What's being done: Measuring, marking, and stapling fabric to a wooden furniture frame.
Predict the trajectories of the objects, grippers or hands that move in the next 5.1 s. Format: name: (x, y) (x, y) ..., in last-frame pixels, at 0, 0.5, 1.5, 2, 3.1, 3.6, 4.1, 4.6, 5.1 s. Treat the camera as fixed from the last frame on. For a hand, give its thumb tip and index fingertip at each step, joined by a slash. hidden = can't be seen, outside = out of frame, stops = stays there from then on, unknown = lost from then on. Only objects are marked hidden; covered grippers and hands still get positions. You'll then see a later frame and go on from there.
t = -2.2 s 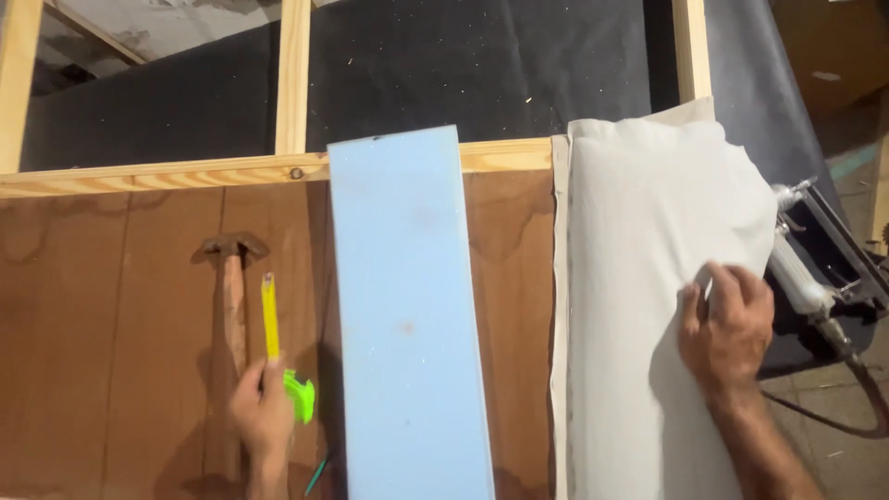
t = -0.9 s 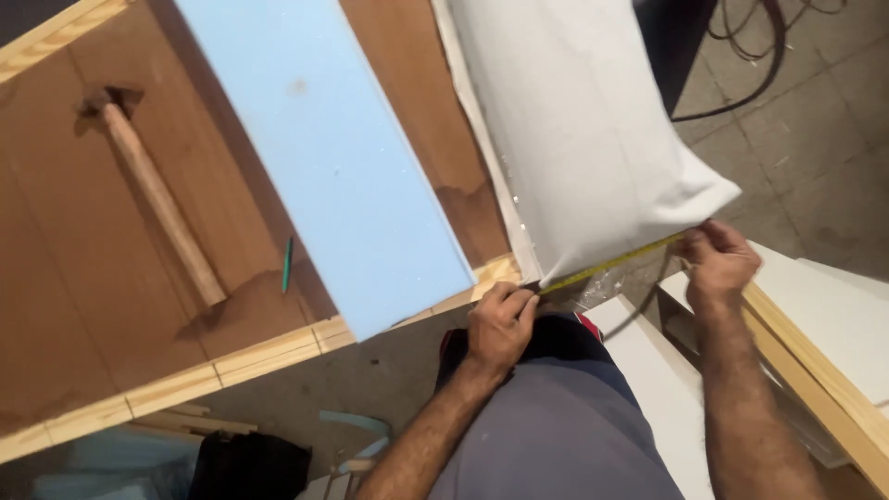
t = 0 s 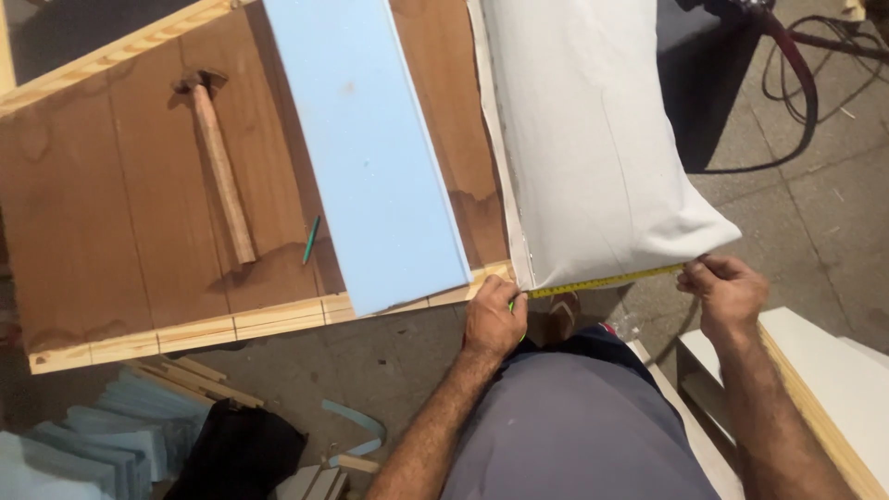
green tape measure: (514, 314) (514, 307) (469, 216) (497, 248) stops
pneumatic staple gun: outside outside outside outside outside outside outside (667, 83) (597, 232)
light grey upholstery fabric: (583, 111) (583, 111) (614, 104) (607, 92) (581, 54) (595, 68) (602, 100) (609, 77) (570, 33)
left hand: (521, 295)/(520, 298) (522, 297)/(519, 300) (475, 198)/(456, 189) (552, 295)/(518, 306) (551, 270)/(571, 272) (555, 278)/(574, 281) (557, 289)/(581, 300) stops
right hand: (689, 259)/(695, 264) (691, 258)/(700, 261) (685, 262)/(710, 250) (697, 286)/(707, 286) (496, 219)/(466, 189) (550, 285)/(511, 237) outside outside (619, 277)/(617, 268)

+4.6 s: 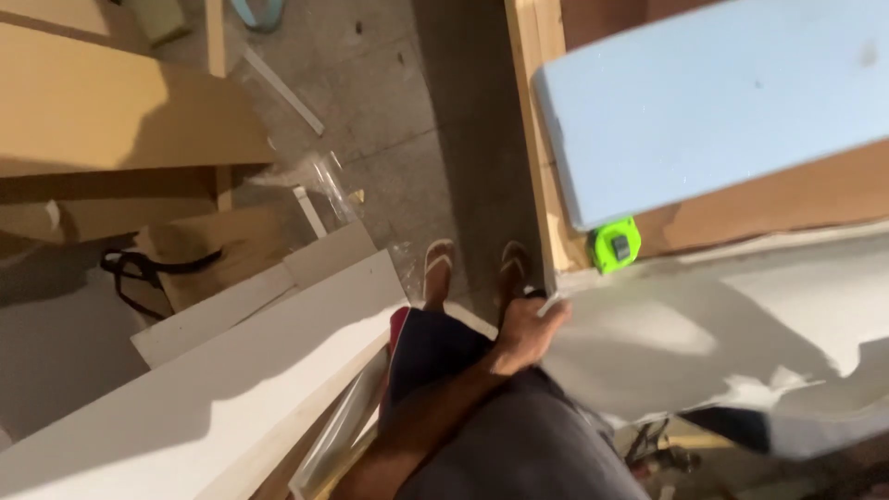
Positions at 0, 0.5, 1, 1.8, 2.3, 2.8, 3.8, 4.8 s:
green tape measure: (615, 243) (615, 243) (615, 243) (615, 243) (615, 243) (615, 243) (615, 243) (510, 362)
pneumatic staple gun: (745, 385) (632, 348) (620, 350) (635, 348) (630, 345) (640, 343) (821, 453) (793, 427)
light grey upholstery fabric: (743, 326) (802, 303) (796, 314) (788, 313) (791, 312) (798, 312) (764, 314) (724, 328)
left hand: (565, 303)/(549, 326) (564, 303)/(551, 331) (562, 302)/(559, 326) (568, 310)/(545, 329) (569, 312)/(551, 328) (574, 314)/(553, 329) (511, 289)/(499, 287) (559, 403)/(583, 371)
right hand: (861, 424)/(854, 425) (617, 388)/(623, 385) (596, 388)/(603, 389) (615, 382)/(623, 384) (608, 381)/(608, 366) (620, 379)/(622, 376) (789, 455)/(865, 460) (544, 381)/(542, 380)

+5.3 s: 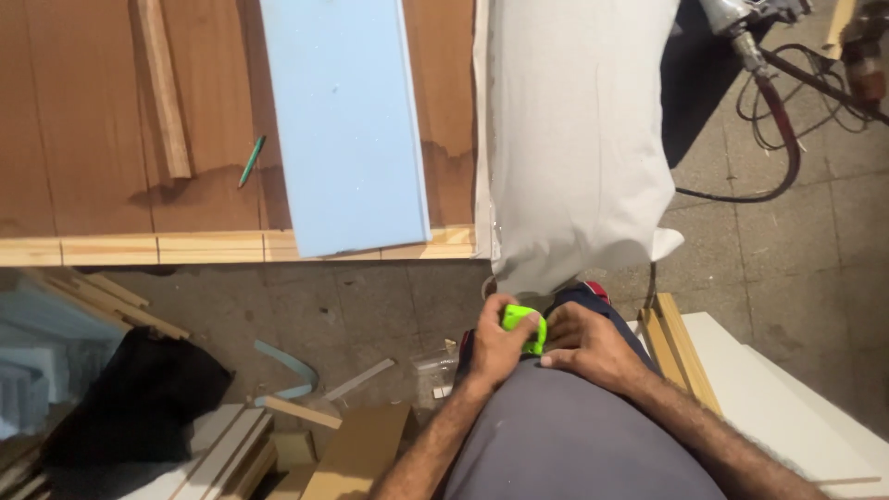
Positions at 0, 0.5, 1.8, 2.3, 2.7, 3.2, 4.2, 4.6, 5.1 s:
green tape measure: (525, 328) (531, 346) (474, 278) (487, 281) (489, 273) (486, 272) (448, 285) (276, 208) (253, 194)
light grey upholstery fabric: (576, 111) (576, 111) (576, 111) (576, 111) (576, 111) (576, 111) (569, 65) (574, 58) (579, 58)
left hand: (531, 313)/(517, 304) (540, 338)/(536, 329) (486, 263)/(485, 261) (499, 257)/(500, 250) (496, 257)/(502, 250) (498, 258)/(503, 250) (452, 248)/(450, 244) (270, 183)/(261, 183) (313, 133)/(291, 114)
right hand: (541, 361)/(545, 324) (550, 339)/(549, 328) (640, 257)/(644, 251) (637, 254)/(644, 249) (639, 254)/(647, 251) (642, 250)/(647, 248) (634, 223)/(655, 205) (650, 210)/(641, 207) (634, 219)/(644, 212)

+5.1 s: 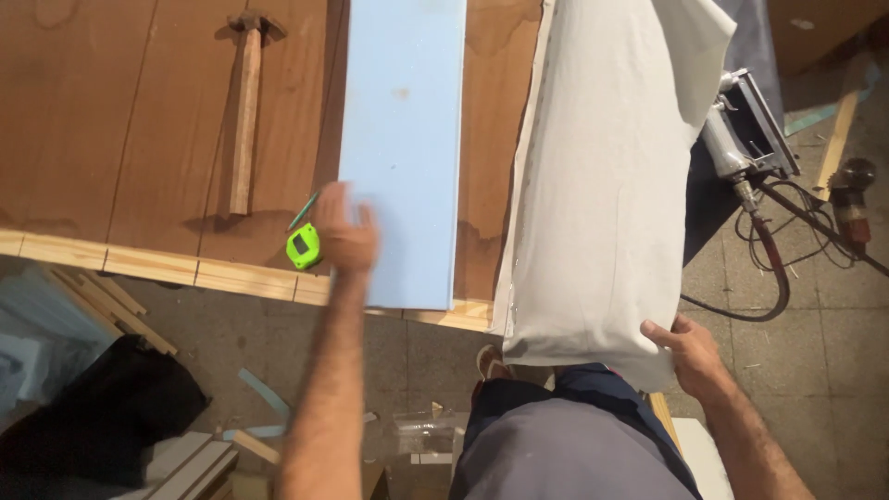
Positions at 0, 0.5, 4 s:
left hand: (370, 202)/(355, 184) (599, 267)/(558, 204) (673, 344)/(595, 307)
right hand: (641, 323)/(649, 317) (660, 339)/(666, 346) (648, 248)/(631, 223)

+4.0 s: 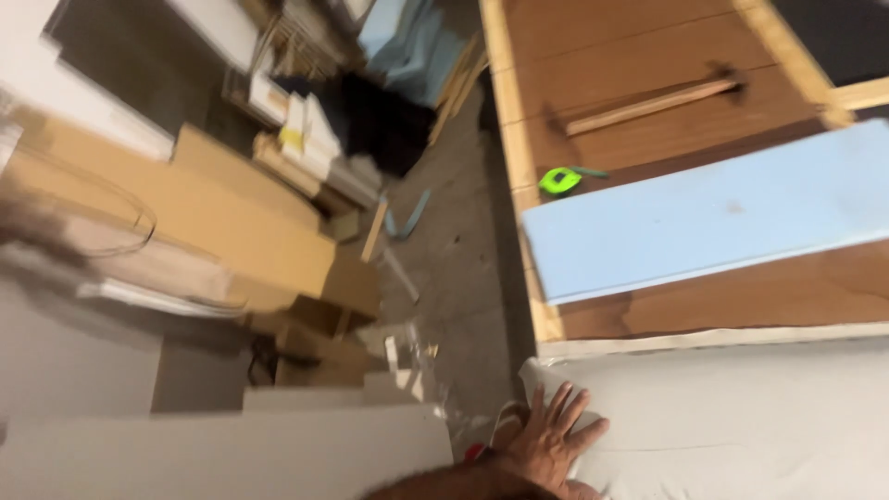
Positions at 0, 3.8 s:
left hand: outside/(605, 422) (412, 86)/(410, 95)
right hand: (685, 493)/(706, 467) outside

